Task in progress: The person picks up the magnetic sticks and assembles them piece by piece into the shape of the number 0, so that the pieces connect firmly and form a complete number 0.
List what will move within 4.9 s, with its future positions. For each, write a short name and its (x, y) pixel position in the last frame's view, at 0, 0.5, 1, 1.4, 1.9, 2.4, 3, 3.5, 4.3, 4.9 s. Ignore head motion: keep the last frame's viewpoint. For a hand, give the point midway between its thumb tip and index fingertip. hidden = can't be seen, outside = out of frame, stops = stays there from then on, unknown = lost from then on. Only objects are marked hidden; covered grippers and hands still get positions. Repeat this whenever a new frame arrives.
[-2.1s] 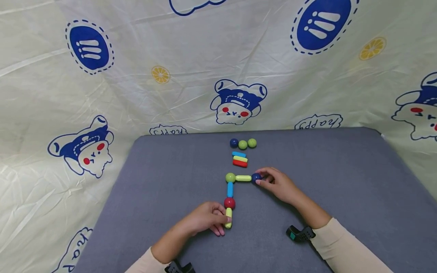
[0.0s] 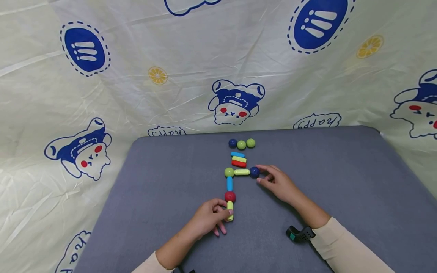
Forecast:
dark blue magnetic ball: (232, 143) (232, 143) (232, 143) (232, 143) (233, 143) (231, 143) (223, 152) (213, 173) (221, 223) (230, 227)
left hand: (239, 207) (225, 187) (224, 153) (230, 142) (240, 140) (240, 142) (231, 151) (223, 172) (230, 221) (239, 225)

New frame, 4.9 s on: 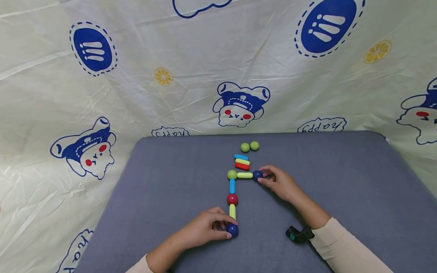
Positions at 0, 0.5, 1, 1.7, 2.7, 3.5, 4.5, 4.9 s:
red magnetic stick: (242, 166) (242, 166) (242, 166) (242, 166) (242, 166) (244, 165) (248, 215) (247, 224)
right hand: (266, 174) (266, 174) (266, 174) (262, 168) (252, 165) (253, 164) (257, 212) (255, 222)

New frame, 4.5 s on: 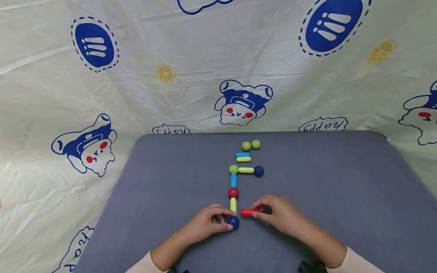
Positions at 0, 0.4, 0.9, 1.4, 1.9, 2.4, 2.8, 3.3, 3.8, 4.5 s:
red magnetic stick: (249, 213) (248, 223) stops
right hand: (258, 210) (256, 220) (256, 221) (256, 221) (256, 219) (258, 206) (264, 183) (270, 161) (267, 149) (261, 143)

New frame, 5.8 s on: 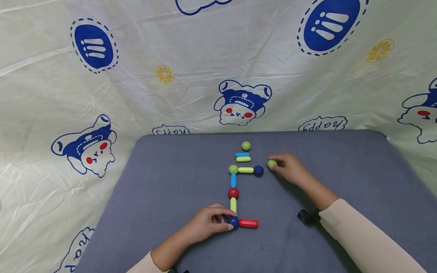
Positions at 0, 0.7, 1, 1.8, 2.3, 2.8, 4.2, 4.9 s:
green magnetic ball: (272, 164) (274, 186) (271, 197) (265, 220) stops
right hand: (276, 162) (277, 184) (275, 194) (269, 218) (268, 220) (269, 221) (267, 172) (256, 157)

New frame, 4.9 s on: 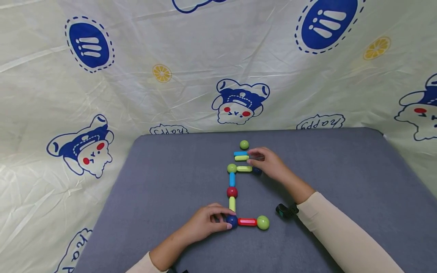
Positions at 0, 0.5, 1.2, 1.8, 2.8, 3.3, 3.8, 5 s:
yellow magnetic stick: (242, 158) (242, 158) (242, 159) (250, 154) (261, 178) (260, 192) (261, 199) (262, 204)
right hand: (255, 156) (251, 157) (251, 159) (257, 154) (266, 176) (265, 187) (266, 194) (266, 198)

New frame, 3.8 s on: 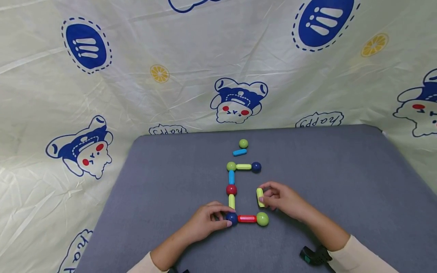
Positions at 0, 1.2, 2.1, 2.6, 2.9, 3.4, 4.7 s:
right hand: (265, 192) (266, 197) (264, 196) (265, 196) (265, 196) (266, 194) (257, 145)

